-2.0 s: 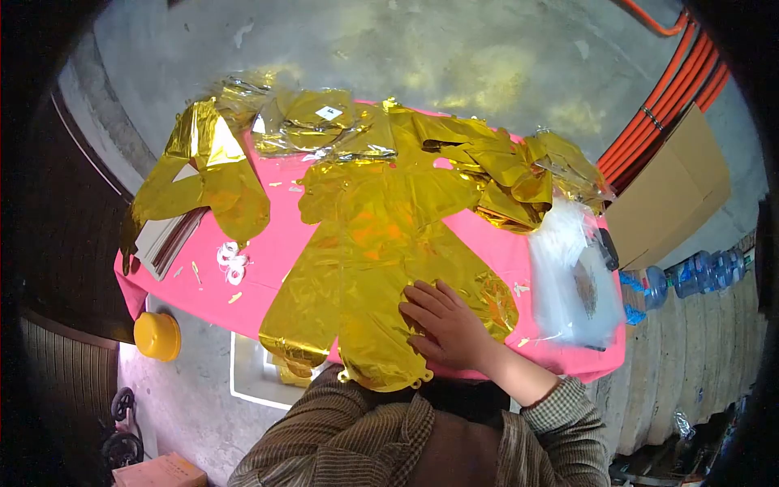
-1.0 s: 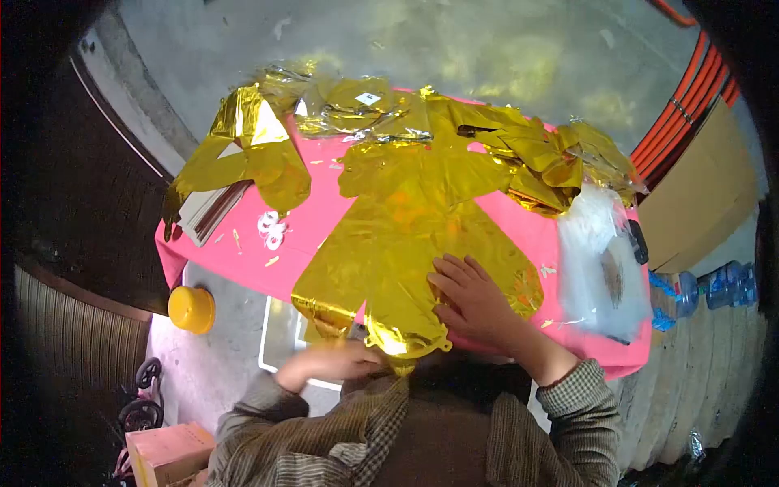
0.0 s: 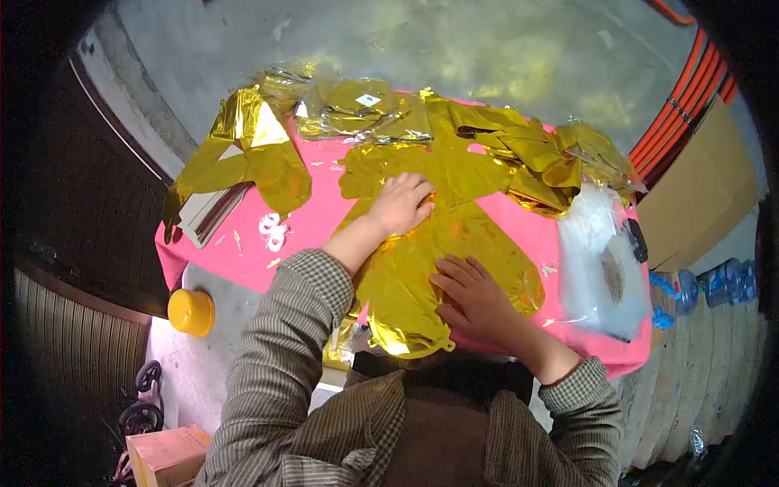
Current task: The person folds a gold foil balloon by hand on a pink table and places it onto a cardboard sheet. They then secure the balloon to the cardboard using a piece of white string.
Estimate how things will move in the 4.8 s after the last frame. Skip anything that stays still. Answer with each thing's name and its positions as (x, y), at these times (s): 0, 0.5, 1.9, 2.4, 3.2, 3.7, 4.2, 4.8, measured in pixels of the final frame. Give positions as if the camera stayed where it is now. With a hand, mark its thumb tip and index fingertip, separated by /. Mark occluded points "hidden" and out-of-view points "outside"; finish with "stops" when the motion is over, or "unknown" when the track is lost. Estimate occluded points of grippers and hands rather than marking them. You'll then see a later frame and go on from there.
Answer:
gold foil balloon: (416, 239) (416, 241) (413, 244) (408, 239) (402, 242) (404, 241) (400, 235) (400, 232)
left hand: (430, 207)/(430, 190) (432, 211)/(435, 187) (425, 217)/(435, 193) (408, 205)/(417, 192) (405, 204)/(414, 194) (408, 205)/(407, 201) (432, 184)/(435, 163) (441, 187)/(443, 165)
right hand: (442, 310)/(434, 275) (480, 253)/(483, 231) (414, 227)/(402, 191) (451, 237)/(453, 208) (435, 242)/(437, 211) (421, 264)/(428, 223) (421, 265)/(427, 223) unknown

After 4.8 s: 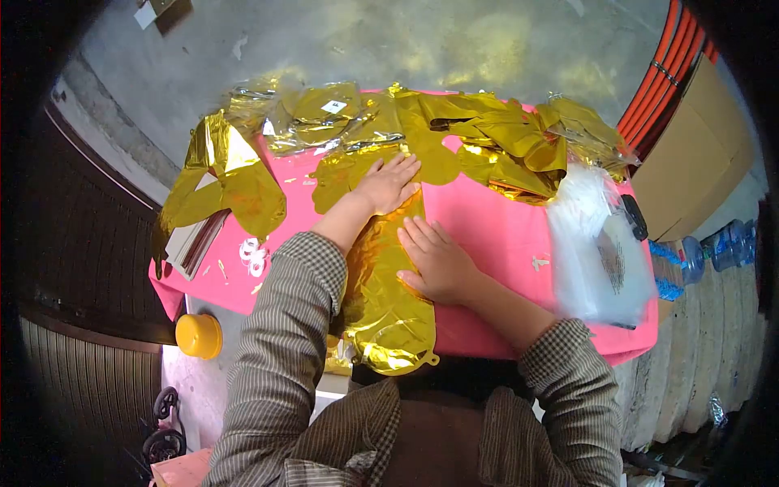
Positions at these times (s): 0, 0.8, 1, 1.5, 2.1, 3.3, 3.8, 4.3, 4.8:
gold foil balloon: (382, 239) (383, 238) (384, 238) (386, 235) (373, 244) (364, 253) (376, 251) (381, 248) (383, 244)
left hand: (417, 188)/(418, 163) (417, 177)/(416, 157) (417, 182)/(417, 158) (414, 173)/(416, 154) (366, 214)/(366, 187) (303, 322)/(297, 301) (363, 339)/(356, 308) (364, 305)/(367, 289) (371, 287)/(360, 245)

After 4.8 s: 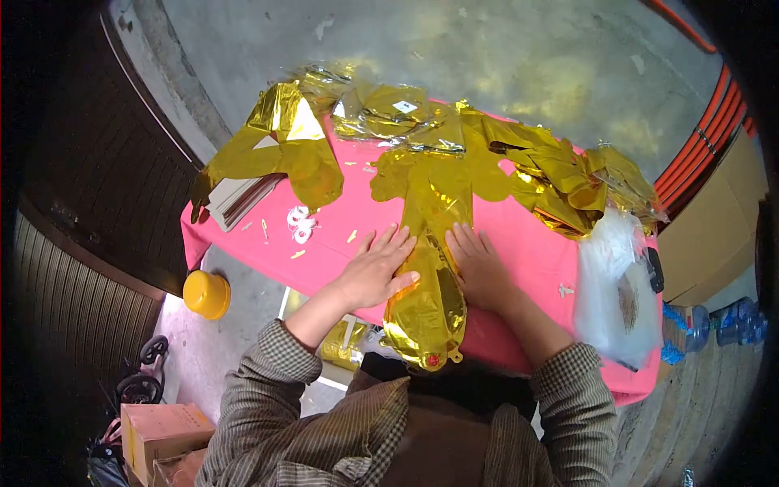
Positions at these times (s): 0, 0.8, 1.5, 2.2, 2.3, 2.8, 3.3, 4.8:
left hand: (413, 277)/(410, 237) (426, 295)/(425, 245) unknown
right hand: (447, 272)/(452, 233) (449, 271)/(451, 233) (463, 265)/(465, 257) (565, 293)/(572, 288) (563, 290)/(567, 276) (434, 298)/(438, 254) unknown

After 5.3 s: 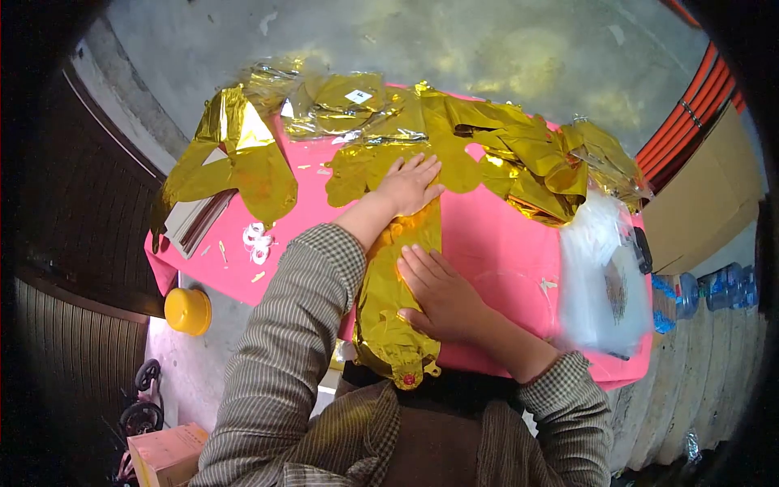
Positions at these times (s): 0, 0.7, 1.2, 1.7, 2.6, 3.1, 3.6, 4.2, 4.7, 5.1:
gold foil balloon: (400, 243) (399, 260) (397, 261) (400, 269) (399, 261) (403, 220) (403, 221) (402, 221) (408, 216) (409, 217)
left hand: (442, 191)/(437, 164) (403, 243)/(408, 224) (343, 332)/(361, 308) (358, 345)/(370, 323) (362, 314)/(371, 307) (377, 261)/(372, 264) (354, 259)/(356, 243) (359, 267)/(372, 244) (371, 263)/(367, 229) (369, 263)/(366, 229)
right hand: (404, 312)/(405, 261) (405, 310)/(405, 260) (406, 313)/(405, 264) (411, 350)/(408, 299) (442, 326)/(427, 309) (431, 258)/(439, 273) (433, 255)/(439, 270) (435, 254)/(437, 269) (437, 246)/(442, 263) (454, 255)/(456, 268)

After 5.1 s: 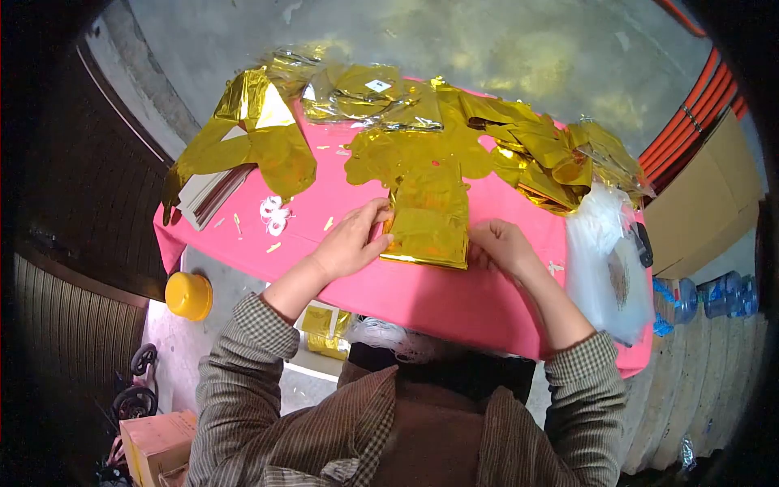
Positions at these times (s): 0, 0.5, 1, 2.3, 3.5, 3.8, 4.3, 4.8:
left hand: (387, 237)/(385, 204) (388, 236)/(384, 204) (386, 239)/(386, 203) (390, 239)/(388, 203) (380, 254)/(376, 249) (368, 251)/(377, 238) (378, 234)/(397, 222) (385, 214)/(399, 200)
right hand: (469, 232)/(470, 246) (461, 245)/(464, 257) (460, 247)/(463, 260) (417, 250)/(415, 213) (413, 258)/(412, 219) stops

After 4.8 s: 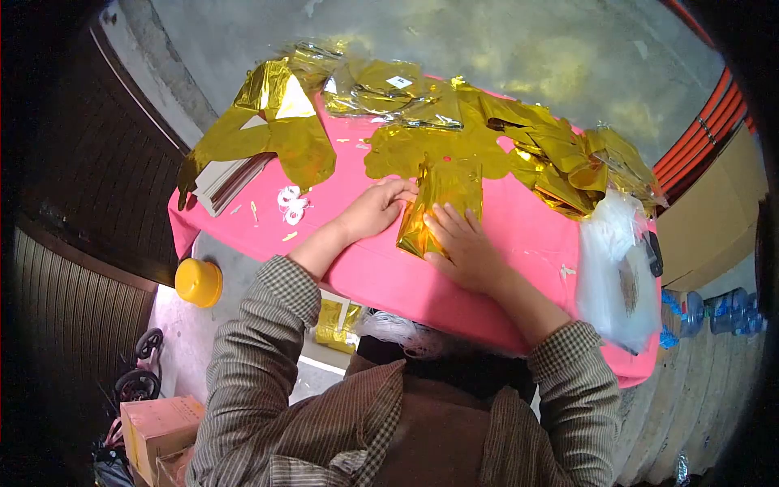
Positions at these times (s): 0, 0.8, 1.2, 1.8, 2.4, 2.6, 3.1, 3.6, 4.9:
left hand: (403, 208)/(417, 195) (409, 207)/(413, 195) (410, 210)/(411, 203) (404, 206)/(409, 184) (390, 239)/(392, 233) (388, 249)/(392, 241) (393, 247)/(385, 248) (429, 222)/(433, 196) (428, 241)/(431, 198)

